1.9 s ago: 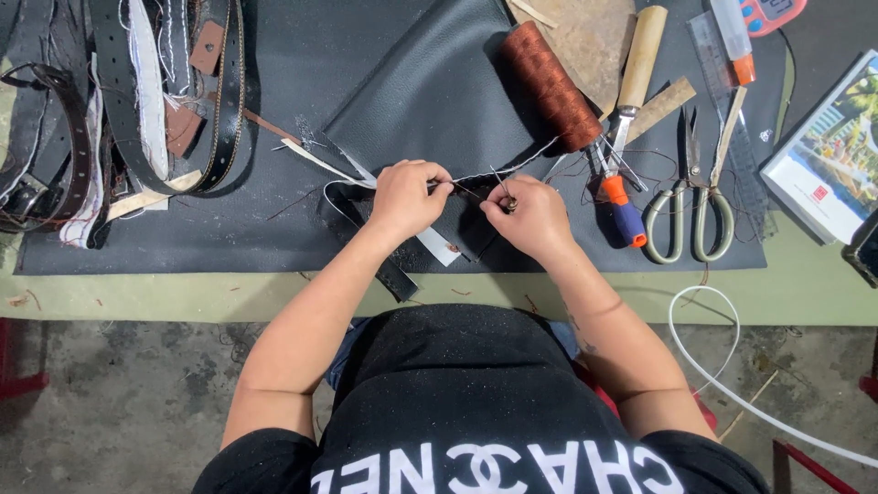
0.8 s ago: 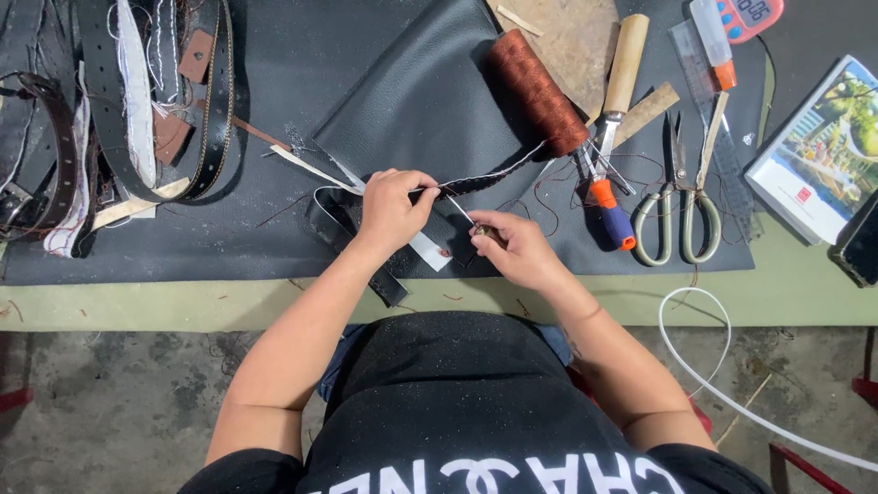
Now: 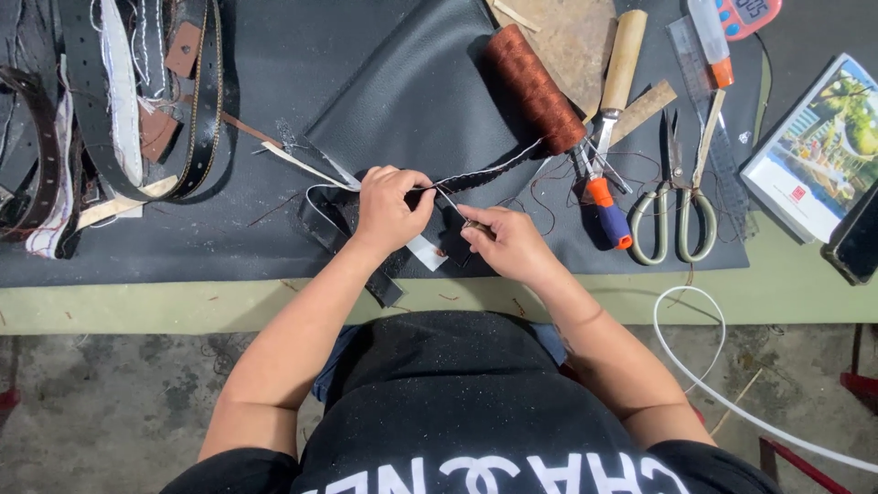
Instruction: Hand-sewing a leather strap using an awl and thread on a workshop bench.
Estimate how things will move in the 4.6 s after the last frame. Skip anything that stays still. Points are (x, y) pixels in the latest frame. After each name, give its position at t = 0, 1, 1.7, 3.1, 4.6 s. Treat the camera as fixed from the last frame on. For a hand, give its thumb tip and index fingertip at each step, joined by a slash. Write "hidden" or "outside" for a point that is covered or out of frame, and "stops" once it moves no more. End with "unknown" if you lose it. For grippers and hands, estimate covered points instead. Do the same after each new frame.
wooden-handled awl: (471, 226) (502, 220) (488, 227) (475, 198) (475, 200)
black leather strap with cream lining: (395, 192) (393, 213) (396, 197) stops
left hand: (430, 188)/(431, 187) (434, 208)/(427, 223) (433, 196)/(433, 195) (429, 194)/(434, 191) (429, 203)/(424, 199)
right hand: (465, 233)/(459, 210) (497, 222)/(490, 209) (485, 233)/(479, 217) (453, 200)/(455, 181) (456, 200)/(456, 184)

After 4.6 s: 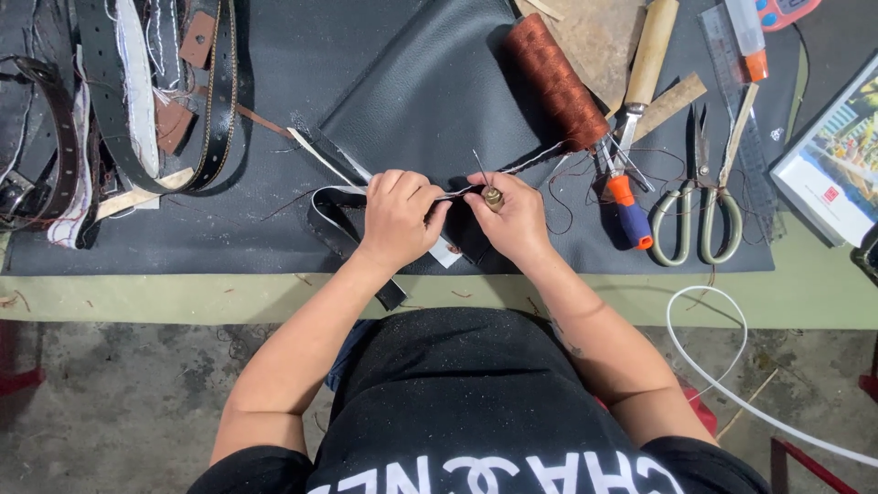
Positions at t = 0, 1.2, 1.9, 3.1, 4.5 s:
wooden-handled awl: (491, 196) (492, 196) (492, 197) (495, 228) (475, 198)
left hand: (444, 199)/(439, 195) (441, 201)/(439, 202) (439, 193)/(445, 184) (437, 180)/(442, 183) (433, 195)/(430, 206)
right hand: (471, 196)/(471, 180) (469, 197)/(471, 181) (470, 198)/(471, 182) (473, 231)/(474, 221) (459, 199)/(461, 197)

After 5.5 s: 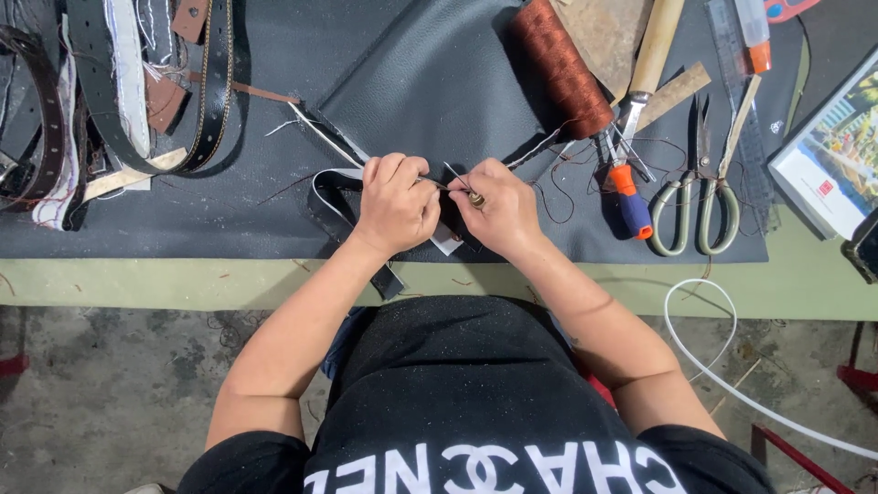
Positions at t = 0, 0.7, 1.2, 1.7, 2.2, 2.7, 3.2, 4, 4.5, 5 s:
wooden-handled awl: (475, 198) (477, 197) (480, 196) (502, 197) (494, 210) (490, 209) stops
black leather strap with cream lining: (407, 181) (405, 183) (405, 184) (413, 176) (402, 197) (429, 204) (399, 191) (401, 201) stops
left hand: (435, 188)/(425, 197) (436, 187)/(435, 189) (436, 188)/(436, 191) (410, 187)/(393, 152) (344, 194)/(345, 194) (400, 174)/(399, 177) (417, 193)/(416, 193) (414, 195)/(422, 199) (427, 202)/(440, 200) (449, 200)/(442, 205)
right hand: (455, 193)/(458, 191) (457, 194)/(460, 191) (461, 193)/(461, 189) (477, 190)/(477, 188) (472, 204)/(470, 202) stops

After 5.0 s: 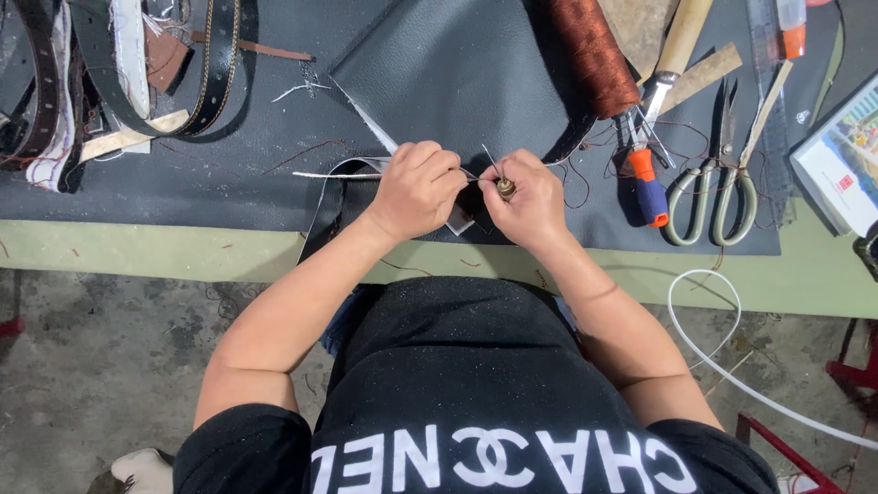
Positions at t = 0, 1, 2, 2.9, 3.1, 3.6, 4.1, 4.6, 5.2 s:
wooden-handled awl: (503, 185) (503, 186) (514, 180) (554, 179) (538, 199) (513, 208) stops
left hand: (465, 177)/(457, 182) (470, 182)/(468, 181) (463, 173)/(465, 177) (469, 171)/(470, 174) (467, 166)/(469, 171) stops
right hand: (487, 183)/(487, 184) (486, 180)/(486, 184) (491, 176)/(489, 170) (551, 185)/(555, 155) (536, 208)/(540, 170) (513, 217)/(502, 183) stops

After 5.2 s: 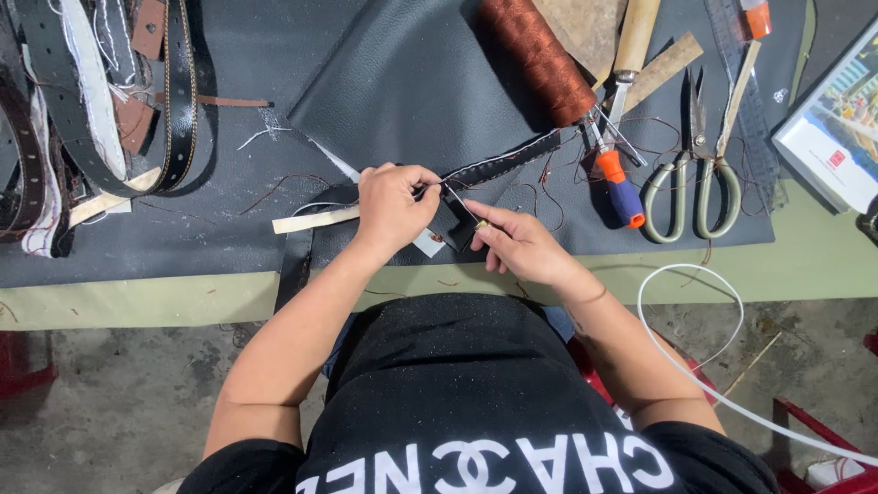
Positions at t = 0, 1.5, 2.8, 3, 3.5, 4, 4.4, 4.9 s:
wooden-handled awl: (483, 225) (489, 213) (472, 228) (478, 241) (476, 244) (534, 216) (471, 198) (494, 177)
left hand: (436, 189)/(437, 186) (432, 188)/(435, 188) (427, 185)/(429, 185) (429, 193)/(432, 197) (429, 196)/(430, 200) (430, 191)/(428, 201) (434, 205)/(435, 208) (433, 204)/(435, 207)
right hand: (484, 230)/(466, 203) (486, 220)/(471, 194) (471, 239)/(462, 212) (481, 240)/(461, 233) (481, 246)/(463, 246) (499, 218)/(507, 212) (446, 203)/(445, 194) (459, 187)/(467, 193)

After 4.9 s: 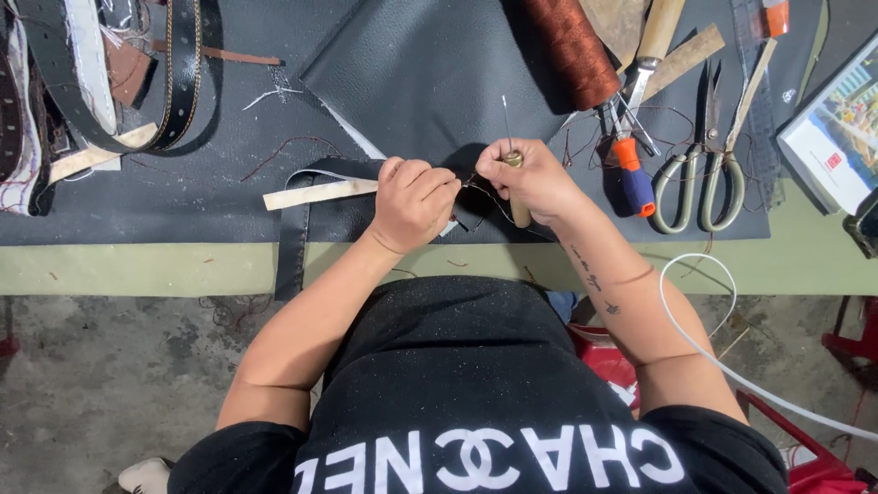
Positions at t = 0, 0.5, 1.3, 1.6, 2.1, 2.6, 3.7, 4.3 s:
wooden-handled awl: (513, 159) (539, 142) (508, 178) (507, 183) (505, 199) (507, 191) (540, 177) (509, 186)
left hand: (454, 182)/(454, 186) (456, 182)/(455, 187) (458, 178)/(454, 176) (448, 181)/(452, 175) (446, 187)/(457, 178) (448, 189)/(441, 195) (447, 183)/(451, 186) (446, 195)/(441, 198)
right hand: (477, 167)/(485, 174) (501, 146)/(506, 140) (487, 183)/(485, 171) (488, 189)/(485, 177) (482, 205)/(481, 187) (481, 209)/(483, 183) (513, 185)/(513, 163) (503, 194)/(499, 173)

